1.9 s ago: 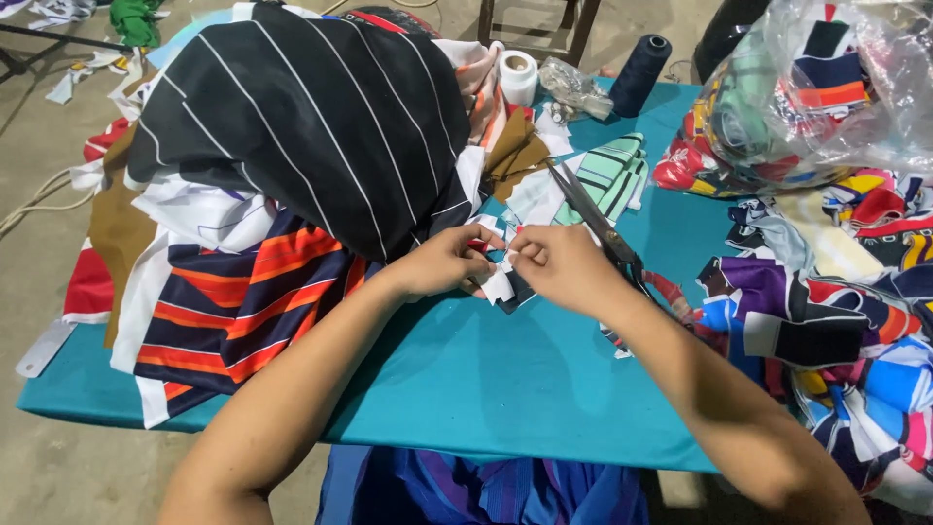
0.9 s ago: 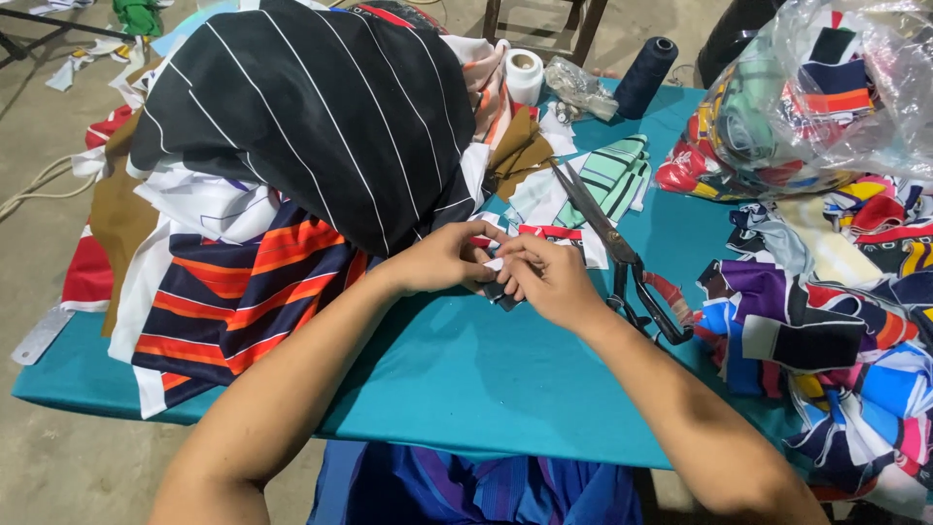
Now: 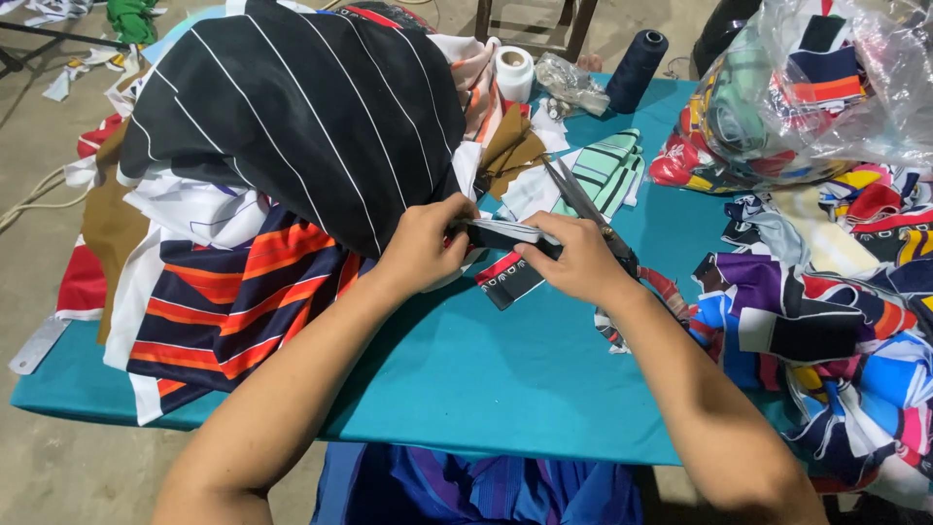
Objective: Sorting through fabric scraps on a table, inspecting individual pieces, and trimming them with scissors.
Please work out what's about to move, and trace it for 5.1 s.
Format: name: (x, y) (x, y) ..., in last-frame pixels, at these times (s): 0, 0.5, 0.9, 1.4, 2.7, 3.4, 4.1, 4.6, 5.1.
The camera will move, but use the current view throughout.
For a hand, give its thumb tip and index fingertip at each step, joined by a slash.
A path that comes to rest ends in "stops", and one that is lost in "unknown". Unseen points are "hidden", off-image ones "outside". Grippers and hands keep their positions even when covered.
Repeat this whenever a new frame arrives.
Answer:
black fabric strip with white edge: (504, 233) (507, 233) (516, 224) (524, 242) (517, 264) (508, 258) (514, 240) (511, 236) (504, 249)
left hand: (467, 234)/(478, 218) (463, 236)/(473, 222) (467, 234)/(477, 226) (485, 261)/(495, 254) (496, 267)/(506, 259) (494, 265)/(499, 253) (502, 250)/(503, 248) (504, 249)/(506, 233) (499, 244)/(501, 228)
right hand: (518, 249)/(513, 245) (539, 227)/(535, 227) (552, 215)/(546, 211) (556, 214)/(554, 210) (525, 261)/(525, 259) (523, 258)/(518, 255) (516, 240)/(514, 232) (505, 249)/(508, 222) (514, 247)/(506, 236)

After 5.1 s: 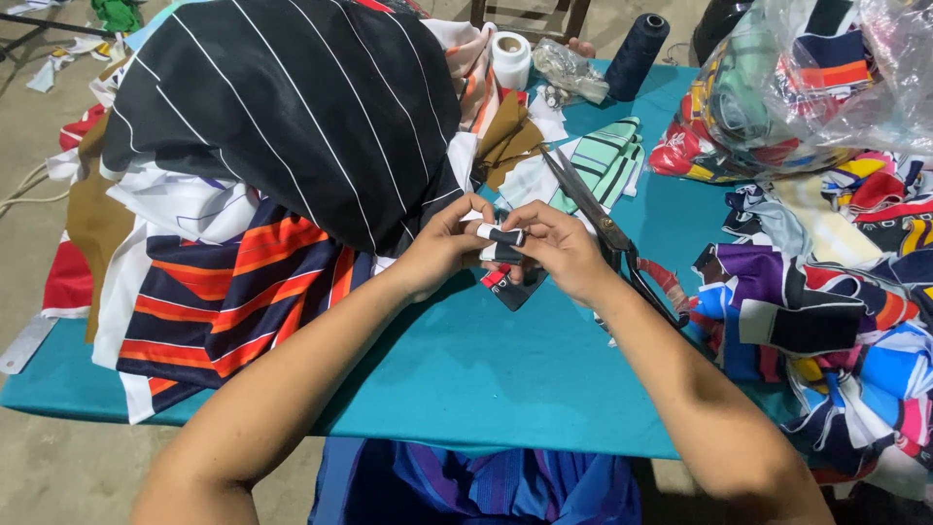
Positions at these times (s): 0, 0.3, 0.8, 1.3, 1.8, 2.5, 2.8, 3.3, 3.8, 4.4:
black fabric strip with white edge: (501, 242) (500, 243) (505, 237) (508, 230) (506, 221) (496, 231) (497, 227) (510, 218) (504, 238) (499, 243)
left hand: (497, 237)/(499, 221) (493, 233)/(502, 222) (495, 238)/(506, 229) (499, 247)/(504, 239) (494, 235)/(496, 227) (497, 225)/(500, 222) (495, 232)/(498, 223) (475, 214)/(475, 211) (495, 233)/(493, 228) (495, 232)/(494, 232)
right hand: (512, 240)/(504, 229) (516, 236)/(502, 229) (516, 229)/(508, 222) (509, 236)/(503, 228) (517, 227)/(523, 209) (496, 257)/(509, 235) (504, 247)/(506, 234) (552, 216)/(540, 211) (510, 242)/(504, 233) (512, 245)/(509, 235)

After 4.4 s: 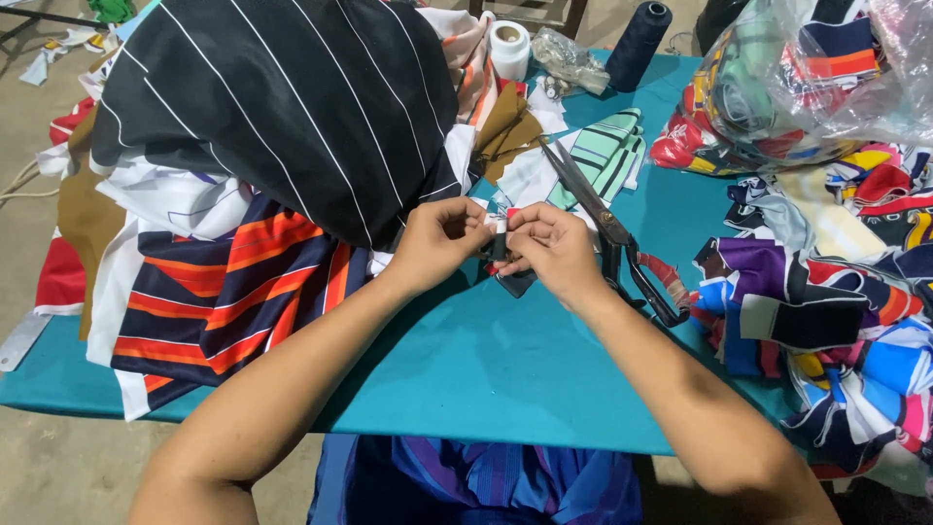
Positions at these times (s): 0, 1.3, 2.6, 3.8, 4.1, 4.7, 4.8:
black fabric strip with white edge: (497, 236) (509, 245) (505, 242) (743, 196) hidden hidden hidden
left hand: (494, 225)/(493, 225) (496, 251)/(501, 239) (490, 235)/(498, 226) (500, 250)/(502, 246) (505, 251)/(507, 252) (672, 376)/(676, 365) (688, 389)/(719, 370)
right hand: (511, 238)/(507, 228) (514, 249)/(512, 244) (506, 237)/(498, 230) (765, 208)/(776, 205) (916, 149)/outside (676, 388)/(712, 283) (666, 392)/(682, 290)

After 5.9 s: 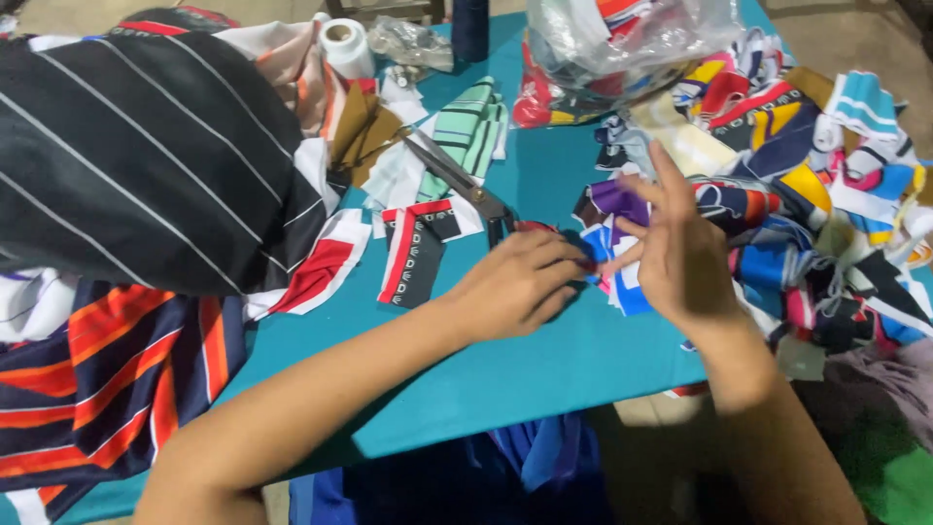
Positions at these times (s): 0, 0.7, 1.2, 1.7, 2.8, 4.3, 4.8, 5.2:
black patterned scrap with red stripe: (410, 262) (311, 255) (396, 293) (610, 145) (643, 161) stops
black and red patterned scrap with white end: (446, 220) (354, 233) (421, 263) (659, 156) (711, 189) stops
mint green striped fabric: (464, 137) (464, 137) (464, 137) (464, 137) (464, 137) (414, 234) (419, 196) (418, 193)
large scissors with wrapped handles: (490, 204) (490, 204) (490, 204) (490, 204) (456, 200) (454, 161) stops
left hand: (574, 287)/(576, 278) (299, 236)/(298, 213) (382, 275)/(397, 254) (350, 252)/(343, 229) (385, 249)/(380, 226) (393, 269)/(366, 244) (356, 202)/(345, 187) (390, 244)/(386, 241)
right hand: (653, 219)/(645, 159) (455, 206)/(450, 173) (412, 264)/(405, 219) (637, 166)/(648, 135) (466, 201)/(476, 182) (450, 242)/(440, 239) (471, 156)/(477, 129) (453, 209)/(444, 206)

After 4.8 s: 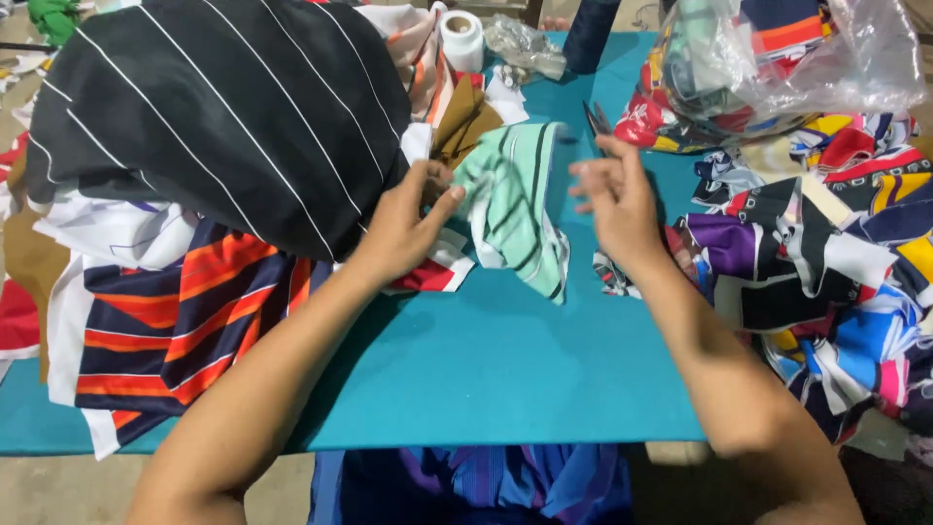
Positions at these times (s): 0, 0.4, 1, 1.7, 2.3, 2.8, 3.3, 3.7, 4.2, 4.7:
mint green striped fabric: (515, 204) (508, 201) (517, 208) (507, 230) (511, 294) (513, 325) (514, 348) (496, 297) (512, 251) (508, 237)
large scissors with wrapped handles: (602, 131) (602, 131) (602, 131) (602, 131) (602, 131) (602, 131) (602, 131) (602, 131) (602, 131) (619, 174)
left hand: (465, 201)/(454, 184) (483, 247)/(479, 243) (446, 202)/(446, 174) (491, 252)/(480, 232) (512, 286)/(508, 293) (492, 243)/(490, 219) (488, 237)/(488, 228) (468, 174)/(455, 122) (479, 141)/(489, 97) (516, 270)/(511, 215)
right hand: (581, 175)/(588, 148) (548, 223)/(538, 218) (587, 178)/(587, 166) (562, 204)/(555, 186) (581, 211)/(563, 193) (551, 220)/(544, 193) (560, 229)/(558, 233) (555, 205)/(567, 151) (577, 180)/(572, 159) (619, 187)/(627, 170)

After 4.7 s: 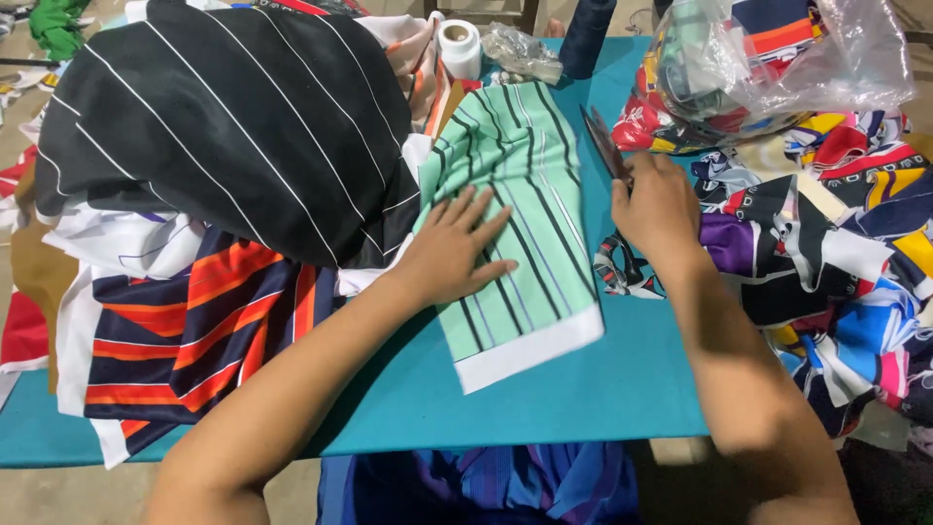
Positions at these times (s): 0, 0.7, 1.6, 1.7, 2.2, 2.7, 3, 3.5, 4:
mint green striped fabric: (510, 233) (506, 216) (497, 202) (503, 200) (532, 189) (542, 191) (534, 179) (529, 172) (525, 167)
large scissors with wrapped handles: (618, 171) (632, 195) (637, 193) (657, 209) (673, 201) (655, 207) (647, 215) (634, 221) (612, 234)
left hand: (518, 265)/(512, 211) (519, 255)/(497, 207) (546, 272)/(547, 256) (577, 276)/(577, 248) (629, 188)/(625, 163) (501, 206)/(496, 196) (498, 228)/(482, 222) (500, 213)/(511, 153) (519, 209)/(536, 195)
right hand: (618, 183)/(626, 166) (645, 233)/(665, 218) (663, 237)/(645, 213) (687, 232)/(650, 222) (701, 239)/(638, 235) (678, 251)/(644, 230) (664, 244)/(626, 216) (667, 246)/(614, 221) (658, 267)/(607, 242)

